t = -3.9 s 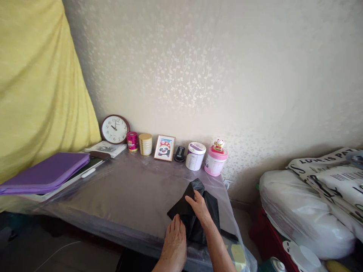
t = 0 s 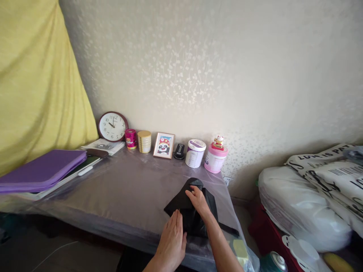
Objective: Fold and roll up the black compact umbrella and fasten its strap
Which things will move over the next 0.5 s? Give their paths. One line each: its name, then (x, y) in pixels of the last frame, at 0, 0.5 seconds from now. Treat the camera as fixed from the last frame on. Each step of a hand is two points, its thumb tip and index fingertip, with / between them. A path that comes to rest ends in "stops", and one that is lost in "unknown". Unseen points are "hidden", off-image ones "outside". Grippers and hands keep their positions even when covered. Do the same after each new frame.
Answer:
left hand: (180, 232)/(181, 213) (188, 227)/(194, 212)
right hand: (187, 190)/(188, 186) (185, 195)/(180, 195)

